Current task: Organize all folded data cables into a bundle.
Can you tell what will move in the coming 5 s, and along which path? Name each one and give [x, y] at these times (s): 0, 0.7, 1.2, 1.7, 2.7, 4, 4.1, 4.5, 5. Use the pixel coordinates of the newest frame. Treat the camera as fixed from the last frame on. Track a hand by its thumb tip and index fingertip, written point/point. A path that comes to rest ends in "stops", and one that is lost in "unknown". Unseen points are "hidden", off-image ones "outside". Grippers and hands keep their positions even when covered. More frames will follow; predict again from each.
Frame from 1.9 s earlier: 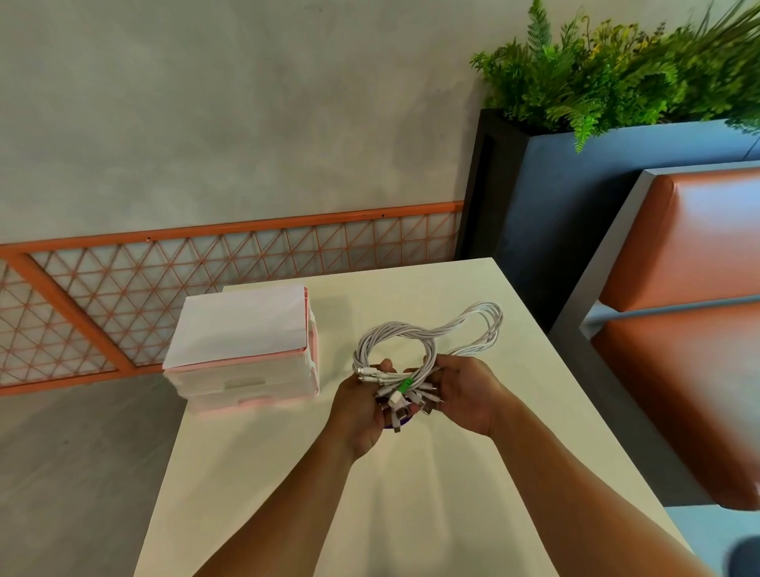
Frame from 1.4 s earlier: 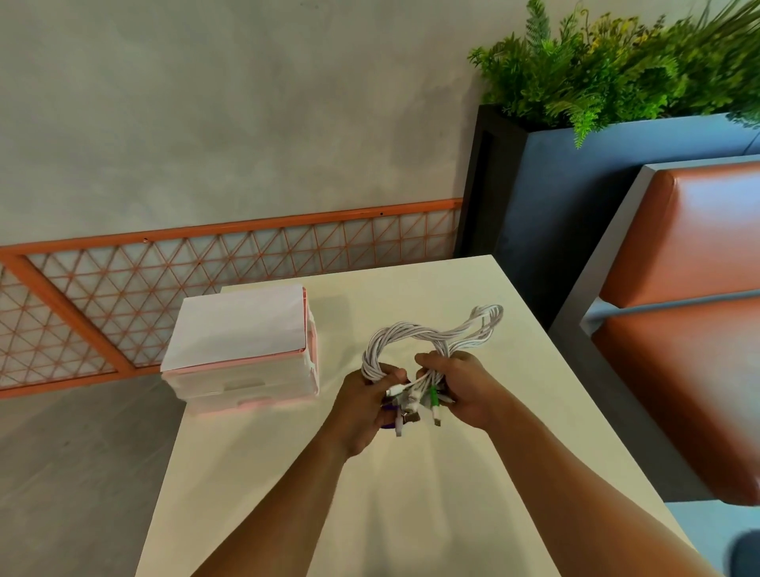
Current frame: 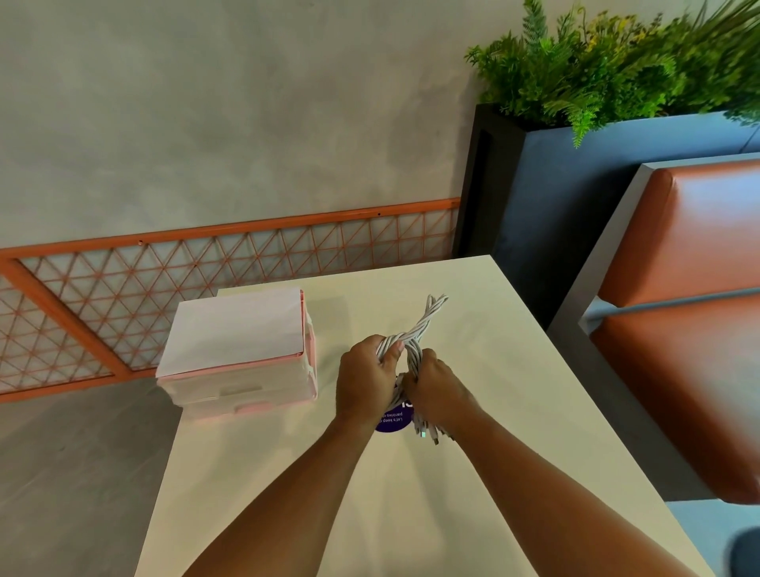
bundle of white data cables: [410, 355] [377, 354] [377, 354] [387, 355] [388, 354] [426, 327] [423, 329] [410, 342] [414, 338]
left hand: [400, 337]/[392, 348] [358, 320]/[358, 343] [344, 307]/[353, 323] [358, 303]/[366, 320] [357, 302]/[364, 321] [391, 346]/[396, 338] [398, 344]/[403, 333] [387, 336]/[380, 341] [396, 355]/[388, 337]
right hand: [409, 373]/[417, 371] [410, 398]/[409, 409] [449, 449]/[443, 459] [395, 373]/[408, 366] [394, 358]/[409, 391] [417, 324]/[421, 339] [414, 331]/[416, 346] [403, 351]/[405, 361] [408, 346]/[404, 352]

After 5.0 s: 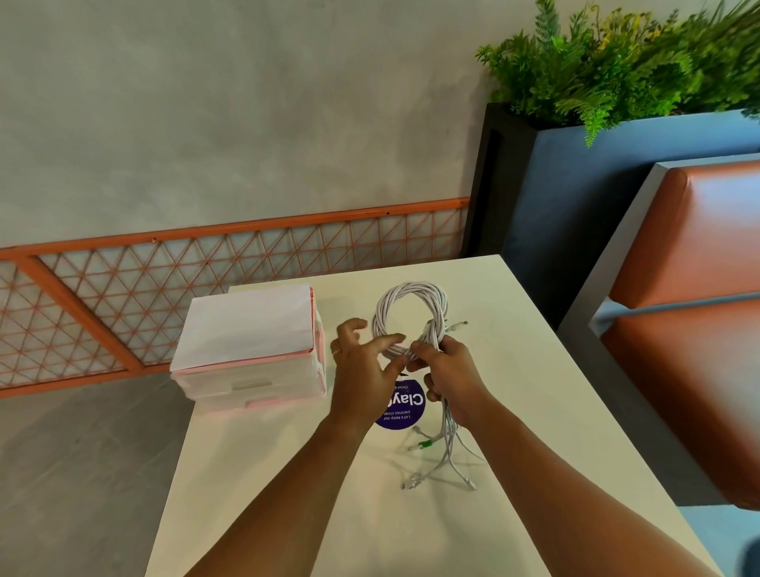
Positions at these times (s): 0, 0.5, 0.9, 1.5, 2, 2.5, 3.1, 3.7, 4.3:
bundle of white data cables: [423, 335] [397, 351] [400, 353] [395, 375] [391, 389] [394, 375] [392, 354] [394, 349] [399, 380]
left hand: [405, 353]/[398, 335] [404, 353]/[374, 345] [389, 336]/[384, 358] [389, 336]/[410, 358] [394, 362]/[401, 363] [373, 344]/[384, 340] [368, 326]/[378, 323] [362, 323]/[375, 318] [376, 339]/[344, 309]
right hand: [417, 344]/[413, 349] [399, 348]/[398, 372] [402, 367]/[408, 368] [400, 369]/[398, 365] [406, 378]/[411, 371] [405, 382]/[423, 398] [429, 349]/[444, 360] [423, 329]/[425, 351] [412, 355]/[428, 378]

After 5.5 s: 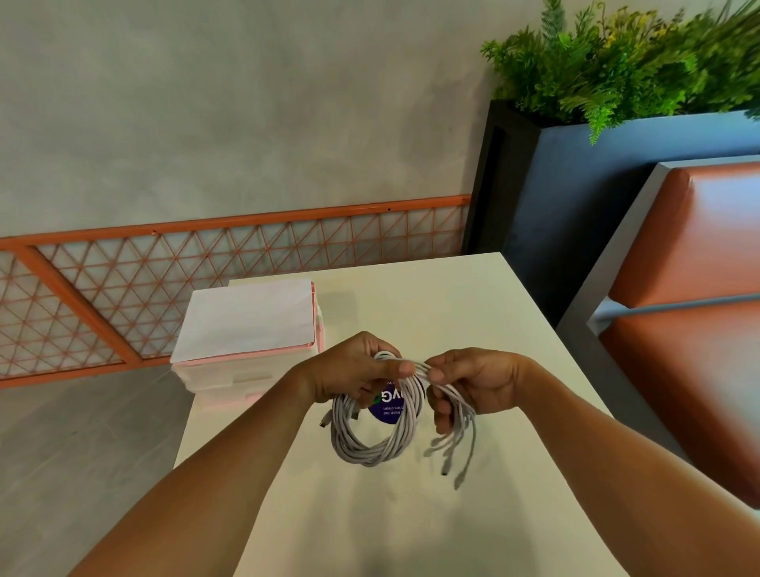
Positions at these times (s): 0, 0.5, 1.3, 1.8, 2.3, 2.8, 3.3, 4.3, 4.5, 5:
bundle of white data cables: [387, 413] [363, 401] [346, 369] [343, 373] [348, 369] [349, 353] [353, 358] [387, 362] [393, 354] [398, 353]
left hand: [414, 366]/[393, 382] [380, 343]/[371, 373] [344, 310]/[339, 345] [349, 321]/[346, 356] [348, 321]/[354, 353] [344, 301]/[351, 333] [346, 296]/[351, 330] [373, 301]/[387, 339] [361, 300]/[391, 332] [374, 298]/[397, 331]
right hand: [425, 385]/[433, 397] [391, 358]/[414, 398] [403, 356]/[401, 373] [412, 347]/[419, 356] [425, 348]/[419, 339] [433, 329]/[416, 348] [415, 376]/[408, 399] [454, 346]/[454, 361] [440, 339]/[434, 345] [421, 348]/[407, 348]

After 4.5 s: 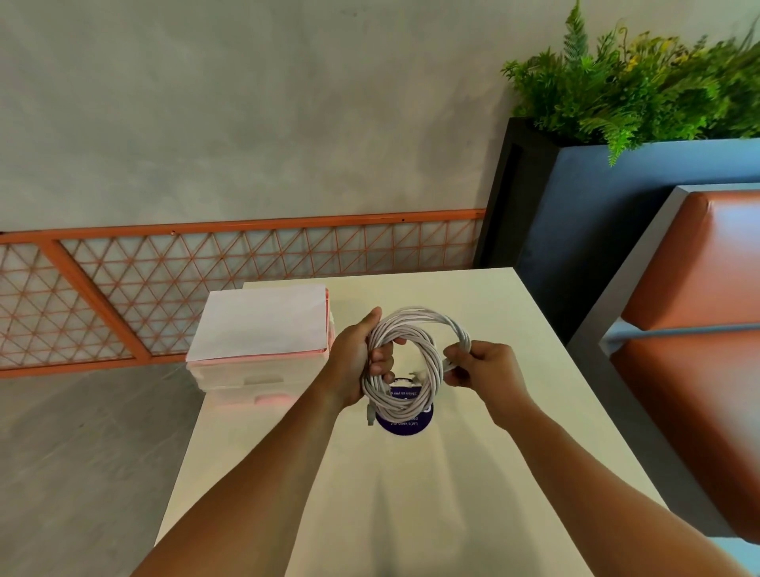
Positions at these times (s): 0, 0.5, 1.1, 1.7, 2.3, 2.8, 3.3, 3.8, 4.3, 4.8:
bundle of white data cables: [406, 364] [411, 364] [410, 367] [421, 368] [396, 371] [407, 399] [410, 412] [401, 440] [402, 397] [409, 400]
left hand: [376, 309]/[406, 342] [390, 308]/[411, 342] [390, 312]/[405, 342] [416, 314]/[407, 334] [372, 331]/[383, 348] [416, 375]/[409, 379] [423, 391]/[422, 383] [414, 430]/[407, 421] [413, 370]/[410, 376] [421, 369]/[418, 376]
right hand: [453, 352]/[446, 357] [434, 360]/[420, 359] [434, 362]/[414, 378] [411, 396]/[404, 397] [440, 371]/[436, 390] [450, 400]/[452, 413] [434, 383]/[445, 396] [423, 397]/[432, 403] [440, 368]/[423, 378] [439, 382]/[428, 388]

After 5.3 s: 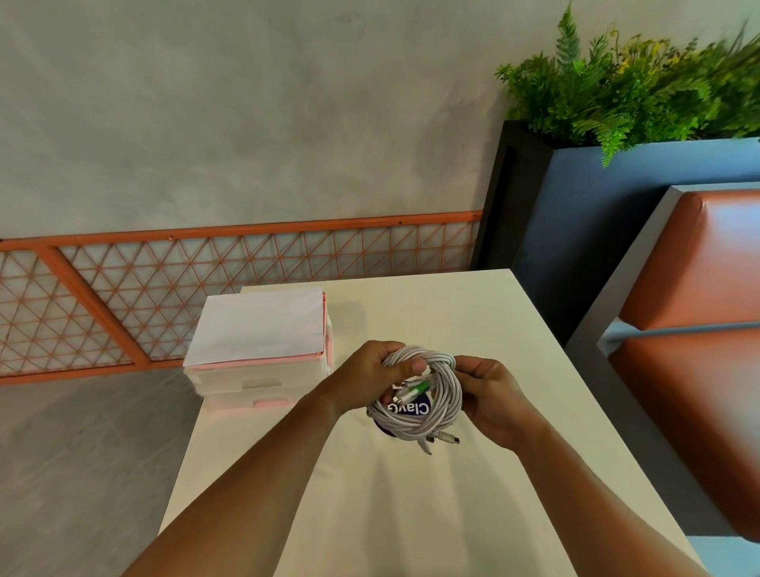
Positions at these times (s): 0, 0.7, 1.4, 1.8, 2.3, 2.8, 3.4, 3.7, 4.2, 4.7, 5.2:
bundle of white data cables: [417, 395] [421, 392] [421, 384] [414, 395] [419, 384] [422, 362] [421, 363] [422, 368] [417, 368] [414, 376] [410, 380]
left hand: [426, 359]/[423, 367] [434, 358]/[415, 369] [419, 362]/[420, 351] [384, 359]/[393, 349] [417, 360]/[405, 340] [403, 334]/[409, 353] [409, 336]/[415, 349] [407, 330]/[412, 323] [402, 323]/[405, 320] [408, 329]/[410, 324] [406, 337]/[403, 328]
right hand: [444, 375]/[427, 370] [444, 385]/[419, 377] [448, 377]/[423, 368] [438, 369]/[418, 390] [428, 366]/[418, 375] [424, 359]/[423, 363] [441, 344]/[440, 355] [438, 353]/[430, 360] [413, 376]/[417, 370] [411, 393]/[408, 369] [403, 395]/[415, 379]

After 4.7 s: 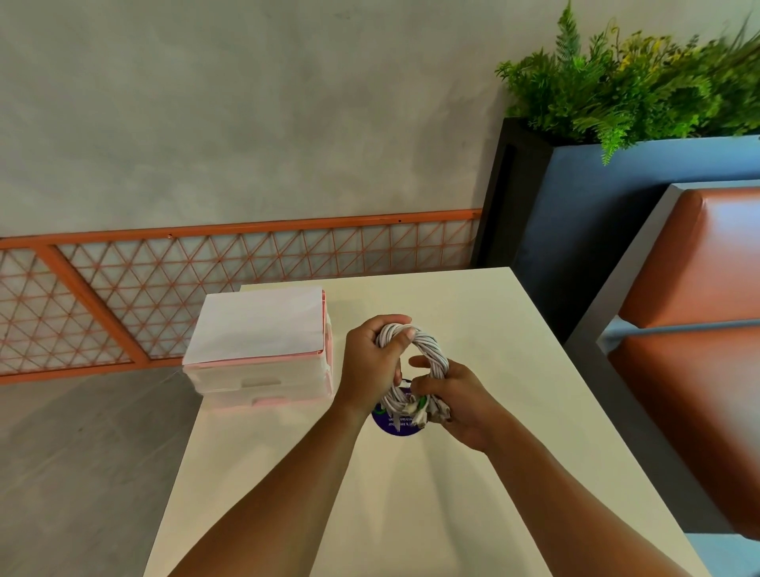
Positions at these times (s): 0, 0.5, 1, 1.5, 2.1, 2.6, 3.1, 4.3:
bundle of white data cables: [413, 374] [409, 378] [401, 386] [407, 380] [406, 385] [404, 376] [400, 374] [400, 369]
left hand: [407, 327]/[409, 321] [406, 334]/[402, 325] [393, 339]/[386, 342] [410, 337]/[400, 332] [397, 336]/[396, 355] [378, 343]/[389, 362] [388, 334]/[390, 360] [385, 332]/[390, 352]
right hand: [410, 390]/[407, 366] [403, 392]/[415, 377] [412, 400]/[411, 398] [405, 392]/[419, 385] [413, 408]/[417, 391] [404, 394]/[411, 377] [398, 403]/[392, 391] [402, 396]/[408, 380]

